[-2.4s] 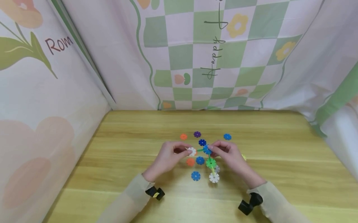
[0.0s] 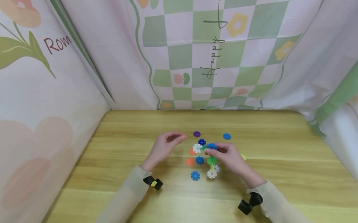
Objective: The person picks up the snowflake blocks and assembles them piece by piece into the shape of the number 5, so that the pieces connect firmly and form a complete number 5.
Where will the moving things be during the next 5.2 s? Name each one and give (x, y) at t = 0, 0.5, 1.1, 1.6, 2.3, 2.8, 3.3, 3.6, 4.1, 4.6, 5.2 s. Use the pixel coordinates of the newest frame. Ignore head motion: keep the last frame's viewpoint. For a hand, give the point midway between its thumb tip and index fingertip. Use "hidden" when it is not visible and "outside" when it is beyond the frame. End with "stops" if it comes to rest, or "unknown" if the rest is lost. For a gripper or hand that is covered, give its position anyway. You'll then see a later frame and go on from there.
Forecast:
multicolored snowflake block assembly: (211, 160) (213, 161) (213, 161) (214, 160) (214, 161) (214, 162) (216, 159) (216, 161) (217, 163) (216, 164) (223, 161)
white snowflake block: (197, 148) (198, 148) (198, 148) (200, 147) (200, 147) (199, 149) (201, 149) (202, 150) (202, 151) (202, 151) (210, 147)
orange snowflake block: (183, 136) (183, 136) (183, 137) (183, 139) (188, 148) (190, 151) (194, 150) (195, 150) (195, 152) (195, 151) (203, 147)
left hand: (192, 136) (192, 134) (192, 138) (191, 141) (196, 148) (199, 151) (202, 152) (203, 152) (203, 153) (204, 153) (202, 150)
right hand: (214, 151) (215, 151) (215, 151) (216, 150) (216, 150) (215, 152) (214, 143) (210, 149) (211, 152) (211, 152) (218, 148)

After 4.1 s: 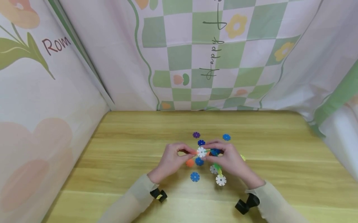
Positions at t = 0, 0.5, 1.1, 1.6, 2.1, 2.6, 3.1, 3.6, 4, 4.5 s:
multicolored snowflake block assembly: (216, 164) (216, 165) (223, 162) (222, 163) (223, 164) (224, 164) (224, 164) stops
white snowflake block: (201, 152) (202, 152) (210, 148) (208, 149) (209, 149) (211, 149) (210, 150) stops
orange snowflake block: (195, 153) (195, 153) (203, 148) (202, 149) (203, 149) (204, 149) (203, 150) (203, 149) (202, 152) (201, 152)
right hand: (210, 153) (211, 153) (218, 149) (217, 150) (217, 151) (219, 151) (218, 152) stops

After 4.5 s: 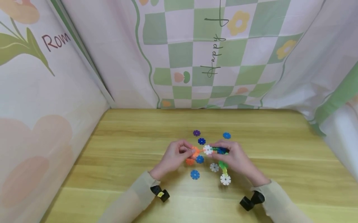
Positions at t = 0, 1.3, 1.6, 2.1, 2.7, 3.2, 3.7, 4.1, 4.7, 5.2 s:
multicolored snowflake block assembly: (222, 164) (212, 138) (211, 138) (210, 138) (201, 128) (196, 127) (195, 127) (198, 128) (200, 127) (201, 125)
white snowflake block: (208, 149) (200, 144) (201, 146) (201, 148) (193, 139) (190, 138) (190, 138) (191, 138) (192, 138) (193, 135)
orange snowflake block: (201, 151) (199, 151) (200, 153) (201, 155) (194, 146) (192, 145) (191, 145) (193, 145) (193, 145) (194, 142)
orange snowflake block: (195, 152) (197, 157) (198, 159) (201, 163) (195, 152) (194, 150) stops
orange snowflake block: (210, 153) (210, 153) (210, 153) (210, 153) (210, 153) (210, 153) (209, 153) (206, 150) (202, 151) (202, 149)
left hand: (202, 151) (202, 157) (204, 158) (208, 159) (203, 150) (201, 148) (201, 150) (202, 149) stops
right hand: (216, 152) (232, 143) (233, 140) (233, 138) (228, 133) (218, 153) (216, 153) (213, 150) stops

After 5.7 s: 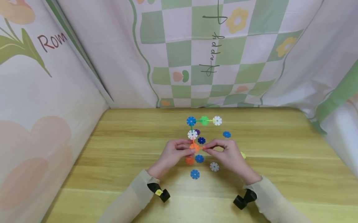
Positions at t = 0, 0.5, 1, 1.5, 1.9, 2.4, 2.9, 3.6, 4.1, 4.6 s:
white snowflake block: (214, 167) (214, 167) (214, 167) (214, 167) (214, 167) (214, 167) (214, 166) (209, 156) (209, 144) (206, 145)
right hand: (212, 149) (211, 151) (210, 153) (211, 150) (211, 150) (214, 150) (222, 166) (216, 155) (219, 144) (216, 144)

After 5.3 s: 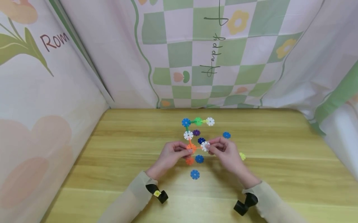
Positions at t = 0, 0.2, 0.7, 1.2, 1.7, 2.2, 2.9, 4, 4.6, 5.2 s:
multicolored snowflake block assembly: (195, 126) (196, 126) (195, 124) (191, 125) (187, 127) (173, 134) (163, 147) stops
white snowflake block: (189, 135) (189, 136) (188, 133) (186, 137) (185, 139) (182, 155) (177, 165) (173, 165) stops
orange snowflake block: (190, 142) (190, 143) (191, 140) (189, 143) (189, 146) (186, 157) (182, 164) (179, 163) stops
orange snowflake block: (192, 148) (192, 149) (192, 147) (193, 148) (193, 150) (192, 158) (188, 162) (185, 163) (185, 164) (185, 166)
orange snowflake block: (198, 147) (198, 148) (199, 145) (199, 147) (198, 147) (197, 153) (189, 157) (186, 157) (186, 157) (187, 159)
white snowflake block: (205, 146) (205, 146) (205, 143) (205, 144) (203, 144) (200, 147) (190, 150) (187, 149) (189, 151) (189, 153)
orange snowflake block: (190, 160) (190, 160) (190, 160) (190, 160) (190, 160) (190, 160) (190, 160) (193, 155) (197, 147) (196, 151)
right hand: (215, 145) (215, 146) (214, 144) (214, 144) (213, 145) (211, 148) (201, 149) (200, 154) (205, 148) (205, 152)

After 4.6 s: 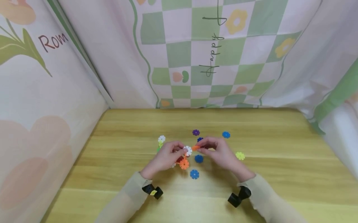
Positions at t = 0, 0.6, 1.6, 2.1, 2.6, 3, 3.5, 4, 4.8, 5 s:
multicolored snowflake block assembly: (161, 147) (162, 146) (159, 145) (159, 146) (158, 146) (158, 146) (159, 146) (159, 147) (169, 174) (168, 175)
white snowflake block: (173, 165) (173, 167) (173, 165) (173, 165) (173, 165) (173, 165) (174, 166) (174, 166) (179, 172) (178, 172)
orange snowflake block: (178, 164) (178, 166) (179, 163) (179, 164) (178, 164) (178, 163) (180, 164) (179, 164) (186, 169) (184, 170)
orange snowflake block: (184, 164) (184, 166) (185, 163) (185, 164) (184, 163) (184, 163) (186, 163) (185, 163) (191, 166) (190, 167)
blue snowflake block: (199, 159) (199, 159) (199, 158) (201, 152) (202, 144) (202, 144) (201, 145) (201, 145) (196, 143) (195, 143)
right hand: (204, 148) (204, 151) (205, 158) (207, 152) (210, 144) (210, 143) (211, 144) (210, 145) (205, 141) (204, 143)

